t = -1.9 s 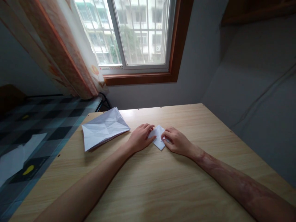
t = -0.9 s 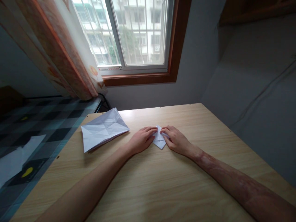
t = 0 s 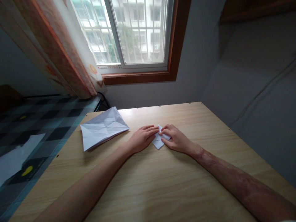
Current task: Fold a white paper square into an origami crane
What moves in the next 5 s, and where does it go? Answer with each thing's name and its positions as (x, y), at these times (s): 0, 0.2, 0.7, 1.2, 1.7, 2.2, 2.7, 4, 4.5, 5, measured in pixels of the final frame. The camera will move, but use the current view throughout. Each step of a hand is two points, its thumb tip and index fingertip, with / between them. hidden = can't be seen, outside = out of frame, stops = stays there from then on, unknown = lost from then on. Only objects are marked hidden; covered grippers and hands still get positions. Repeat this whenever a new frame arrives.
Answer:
small folded white origami paper: (160, 138) (159, 139) (159, 139) (157, 135) (157, 134) (156, 134) (155, 130) (160, 135) (157, 136) (157, 136)
left hand: (155, 136)/(161, 132) (155, 137)/(162, 134) (158, 142)/(162, 138) (159, 146)/(158, 139) (154, 140)/(158, 137) (157, 145)/(158, 135) (152, 137)/(155, 136) (159, 141)/(162, 136) (155, 139)/(158, 129) (155, 139)/(158, 127)
right hand: (163, 138)/(159, 136) (165, 136)/(161, 137) (165, 135)/(158, 129) (166, 134)/(163, 128) (166, 137)/(159, 130) (164, 135)/(159, 131) (165, 137)/(160, 133) (165, 134)/(163, 128) (163, 137)/(155, 133) (164, 138)/(158, 138)

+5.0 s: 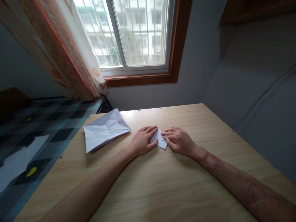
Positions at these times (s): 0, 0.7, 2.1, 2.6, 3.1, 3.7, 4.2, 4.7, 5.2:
left hand: (157, 141)/(160, 129) (154, 136)/(151, 124) (152, 134)/(152, 128) (154, 134)/(157, 131) (154, 139)/(159, 130) (155, 137)/(158, 131) (156, 147)/(157, 140) (158, 140)/(156, 142) (156, 138)/(156, 138)
right hand: (166, 140)/(160, 140) (165, 138)/(161, 141) (164, 143)/(156, 141) (164, 142)/(158, 140) (161, 149)/(158, 139) (160, 147)/(158, 140) (161, 144)/(160, 140) (163, 140)/(163, 142) (163, 138)/(166, 141)

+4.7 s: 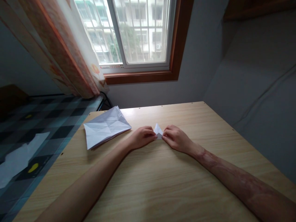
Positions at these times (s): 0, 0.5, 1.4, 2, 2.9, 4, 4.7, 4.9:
small folded white origami paper: (158, 132) (159, 133) (160, 132) (160, 133) (162, 133) (161, 136) stops
left hand: (158, 137)/(156, 139) (156, 135)/(156, 135) (154, 138)/(161, 136) (155, 139)/(161, 138) (156, 138)/(158, 139) (159, 138)/(157, 138) (160, 143)/(161, 137) (159, 143)/(160, 143)
right hand: (163, 137)/(163, 139) (163, 136)/(165, 138) (168, 139)/(164, 143) (170, 139)/(166, 144) (168, 136)/(163, 133) (165, 134)/(163, 135) (167, 137)/(162, 138) (167, 136)/(163, 136)

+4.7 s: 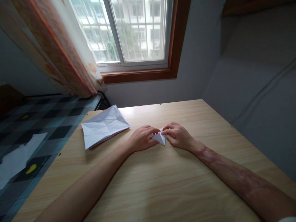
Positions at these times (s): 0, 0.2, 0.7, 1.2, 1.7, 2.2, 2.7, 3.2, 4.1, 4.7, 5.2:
left hand: (159, 142)/(160, 135) (158, 142)/(159, 141) (158, 141)/(158, 138) (157, 139)/(158, 134) (157, 138)/(155, 138) (157, 137)/(159, 133) (157, 140)/(159, 132) (151, 131)/(156, 132) stops
right hand: (166, 135)/(161, 136) (166, 134)/(162, 135) (161, 140)/(161, 132) (163, 137)/(161, 130) (166, 137)/(161, 129) (166, 136)/(163, 130) (169, 132)/(168, 130) (165, 133)/(164, 127) (167, 129)/(167, 130) (169, 129)/(163, 131) (166, 132)/(163, 131)

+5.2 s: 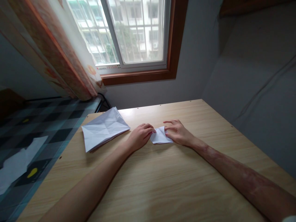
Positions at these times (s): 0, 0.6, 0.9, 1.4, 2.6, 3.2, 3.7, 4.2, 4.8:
left hand: (152, 132)/(156, 133) (152, 131)/(156, 133) (153, 133)/(156, 134) (155, 132)/(153, 131) (147, 123)/(145, 122) (155, 135)/(151, 134) (154, 134)/(154, 134) (156, 139)/(158, 131) (155, 145)/(160, 128)
right hand: (167, 133)/(163, 132) (164, 139)/(162, 131) (163, 135)/(162, 132) (163, 139)/(154, 133) (164, 139)/(160, 139) (163, 140)/(160, 125) (164, 139)/(156, 135) (163, 140)/(157, 137) (165, 145)/(157, 138)

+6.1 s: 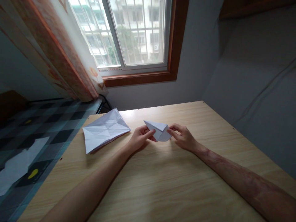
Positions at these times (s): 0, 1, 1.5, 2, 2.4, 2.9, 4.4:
small folded white origami paper: (159, 131) (162, 137) (160, 140) (159, 140) (157, 141) (161, 137) (153, 130)
left hand: (156, 131)/(157, 132) (157, 139)/(157, 137) (159, 147)/(158, 139) (156, 143)/(156, 138) (149, 134)/(157, 131) (161, 155)/(159, 141) (153, 131)/(151, 133)
right hand: (168, 130)/(167, 134) (168, 134)/(165, 132) (165, 138)/(162, 135) (163, 142)/(163, 139) (163, 144)/(159, 137) (168, 135)/(162, 135) (163, 146)/(156, 138)

